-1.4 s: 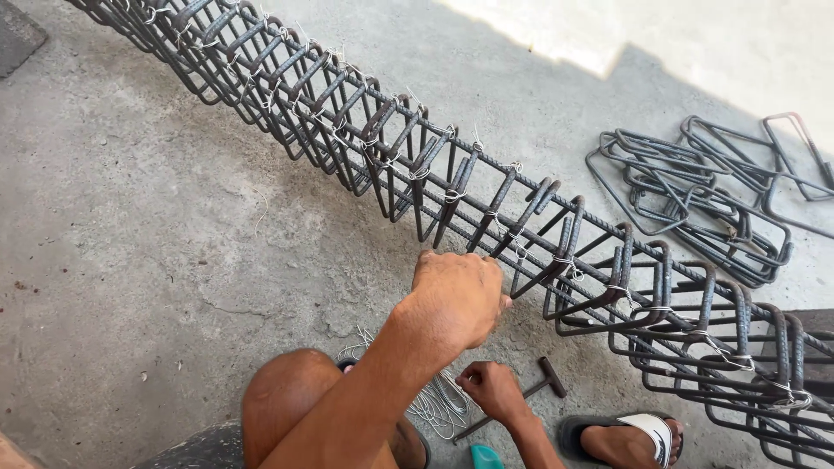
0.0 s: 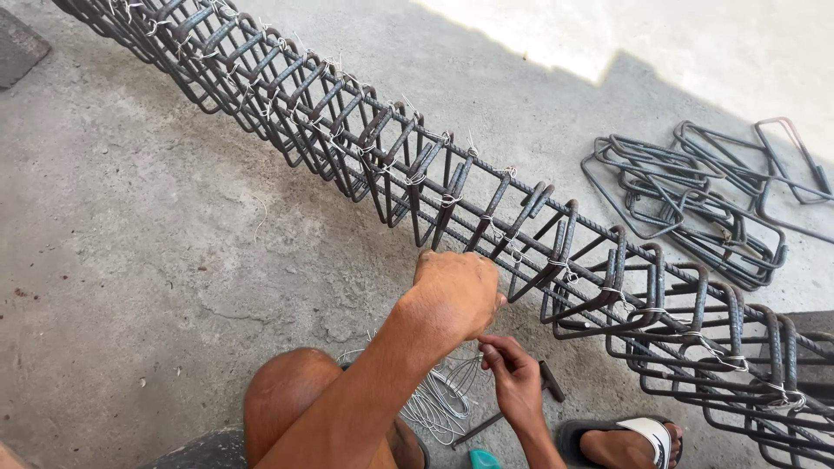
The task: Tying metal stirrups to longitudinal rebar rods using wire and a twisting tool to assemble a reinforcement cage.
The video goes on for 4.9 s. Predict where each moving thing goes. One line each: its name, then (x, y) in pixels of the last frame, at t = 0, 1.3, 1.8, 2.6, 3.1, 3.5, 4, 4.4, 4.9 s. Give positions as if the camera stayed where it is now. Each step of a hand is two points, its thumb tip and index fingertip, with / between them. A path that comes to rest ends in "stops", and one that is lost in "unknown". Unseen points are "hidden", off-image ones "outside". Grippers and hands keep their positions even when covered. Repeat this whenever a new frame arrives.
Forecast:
piece of tie wire: (474, 358) (550, 314) (646, 260) (677, 305) (676, 321) (696, 322) (683, 348) (682, 357) (662, 321)
left hand: (499, 301)/(465, 295) (459, 401)/(458, 358) (630, 283)/(626, 316) (684, 334)/(661, 372) (672, 336)/(653, 379) (673, 361)/(663, 394) (645, 392)/(645, 408) (625, 392)/(642, 396) (626, 362)/(635, 377)
right hand: (483, 351)/(474, 343) (566, 317)/(563, 304) (677, 240)/(675, 224) (692, 278)/(697, 264) (695, 274)/(653, 289) (727, 281)/(687, 290) (760, 285)/(757, 330) (775, 268)/(785, 320) (700, 291)/(658, 296)

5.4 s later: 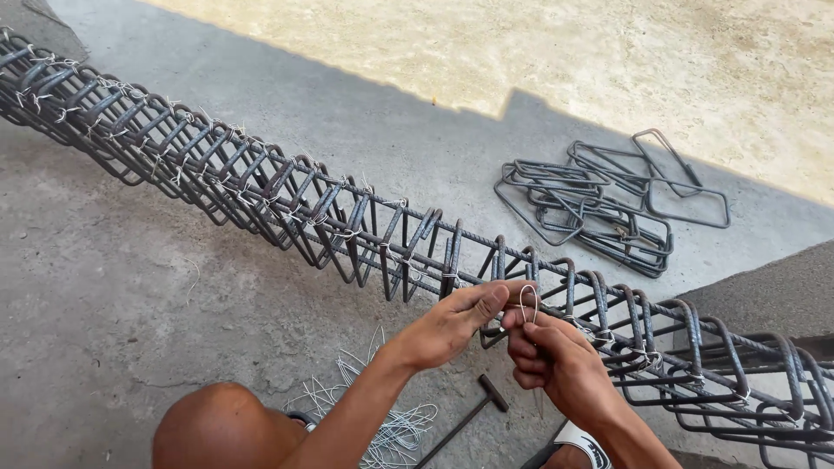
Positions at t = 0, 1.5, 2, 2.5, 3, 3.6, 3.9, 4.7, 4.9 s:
piece of tie wire: (529, 310) (474, 249) (451, 232) (445, 237) (449, 232) (443, 221) (425, 228) (444, 222) (442, 223)
left hand: (502, 309)/(528, 300) (447, 179)/(450, 205) (435, 212)/(424, 218) (431, 218)/(421, 221) (430, 208)/(432, 211) (438, 223)/(448, 218) (429, 237)/(449, 229) (451, 229)/(440, 213) (451, 227)/(439, 210)
right hand: (533, 318)/(512, 328) (496, 274)/(492, 289) (471, 245)/(467, 270) (448, 254)/(454, 275) (481, 237)/(474, 237) (467, 230)/(468, 238) (453, 229)/(452, 227) stops

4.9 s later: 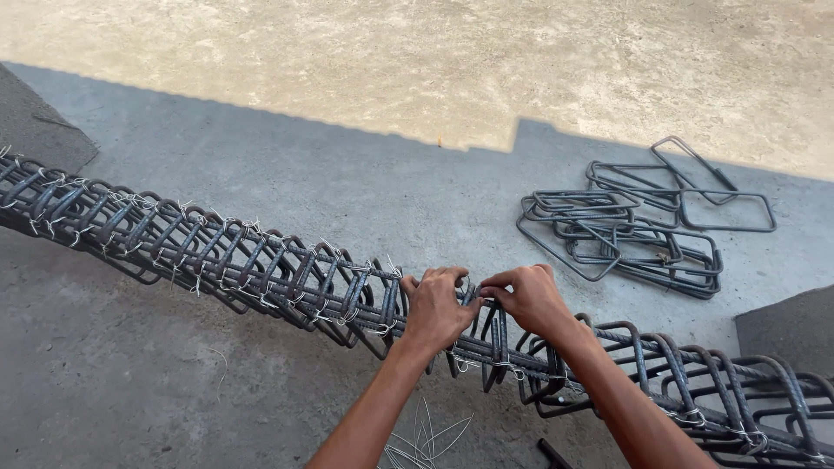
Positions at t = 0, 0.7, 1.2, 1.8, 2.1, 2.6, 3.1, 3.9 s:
piece of tie wire: (473, 292) (463, 284) (458, 281) (453, 286) (456, 287) (457, 278) (457, 277) (464, 280)
left hand: (483, 298)/(467, 277) (470, 289)/(457, 266) (479, 289)/(457, 265) (477, 294)/(445, 280) (478, 296)/(442, 284) (475, 294)/(454, 295) (468, 292)/(462, 294) (473, 287)/(463, 283)
right hand: (486, 293)/(480, 290) (470, 284)/(454, 271) (467, 280)/(458, 270) (452, 281)/(461, 276) (451, 283)/(480, 290) (455, 275)/(477, 292) (457, 267)/(453, 278) (462, 301)/(480, 276)

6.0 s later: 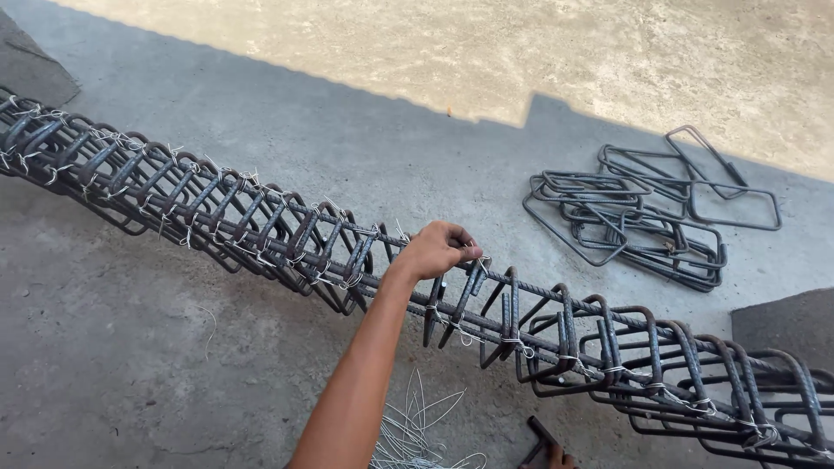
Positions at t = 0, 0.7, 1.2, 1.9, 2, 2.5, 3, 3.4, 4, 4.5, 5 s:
T-handled metal twisting tool: (537, 446) (602, 416) (678, 382) (611, 324) (603, 327) (589, 252) (579, 241) (575, 248) (563, 226) (550, 212) (529, 184)
piece of tie wire: (481, 263) (477, 268) (496, 271) (497, 269) (497, 271) (492, 270) (495, 269) (491, 269) (495, 279) hidden hidden
left hand: (476, 257)/(469, 253) (478, 266)/(470, 264) (502, 263)/(494, 264) (494, 258)/(489, 262) (497, 259)/(490, 264) (492, 256)/(488, 261) (494, 258)/(488, 265) (491, 256)/(486, 264) (489, 256)/(474, 268) (528, 248)/(480, 259) (498, 257)/(484, 262)

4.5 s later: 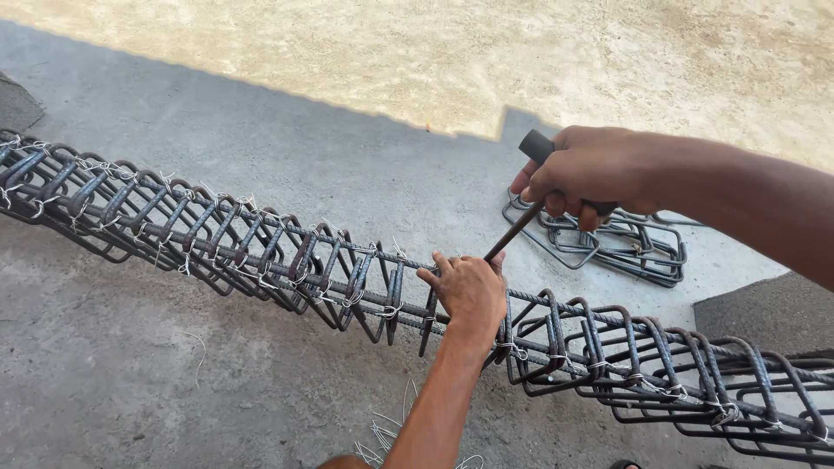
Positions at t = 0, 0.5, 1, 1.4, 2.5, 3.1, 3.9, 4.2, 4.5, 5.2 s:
T-handled metal twisting tool: (525, 218) (507, 194) (524, 214) (531, 210) (477, 185) (545, 204) (538, 204) (529, 206) stops
left hand: (506, 252)/(462, 264) (479, 262)/(466, 267) (488, 267)/(470, 283) (454, 295)/(473, 270) (488, 269)/(471, 283) (475, 262)/(479, 274) (456, 281)/(474, 271) (439, 266)/(455, 254) (428, 272)/(428, 269) (426, 273)/(430, 272)
right hand: (531, 191)/(529, 195) (500, 157)/(515, 162) (614, 141)/(538, 156) (586, 168)/(557, 142) (463, 120)/(497, 131) (577, 180)/(606, 161) (568, 185)/(578, 106) (551, 187)/(565, 111) (546, 189)/(566, 117) (542, 192)/(559, 112)

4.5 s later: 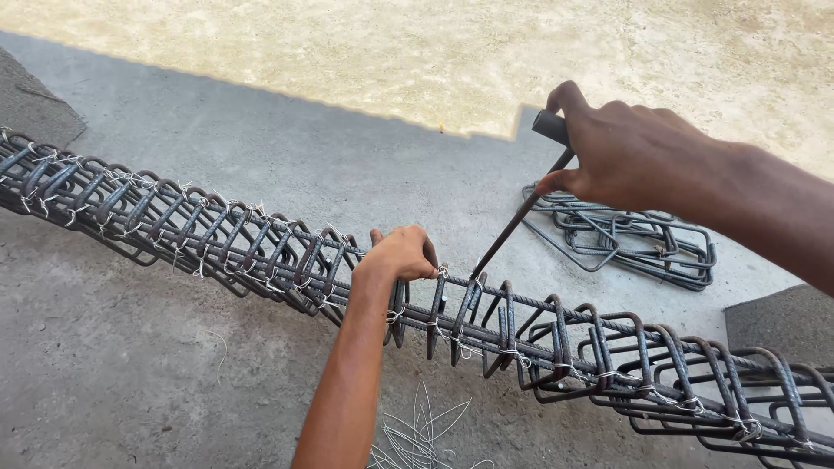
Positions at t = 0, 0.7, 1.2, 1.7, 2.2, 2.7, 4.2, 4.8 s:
T-handled metal twisting tool: (524, 208) (523, 207) (522, 208) (517, 206) (522, 201) (520, 204) (511, 247) (491, 283)
left hand: (431, 274)/(433, 270) (430, 274)/(434, 273) (441, 273)/(438, 274) (431, 272)/(435, 274) (479, 275)/(476, 274) (491, 274)/(482, 269) (539, 255)/(525, 249) (504, 289)/(497, 291)
right hand: (540, 191)/(562, 117) (536, 194)/(554, 112) (531, 197)/(551, 119) (529, 186)/(547, 127) (526, 184)/(534, 147) (528, 192)/(547, 139) (573, 278)/(550, 246) (484, 292)/(529, 270)

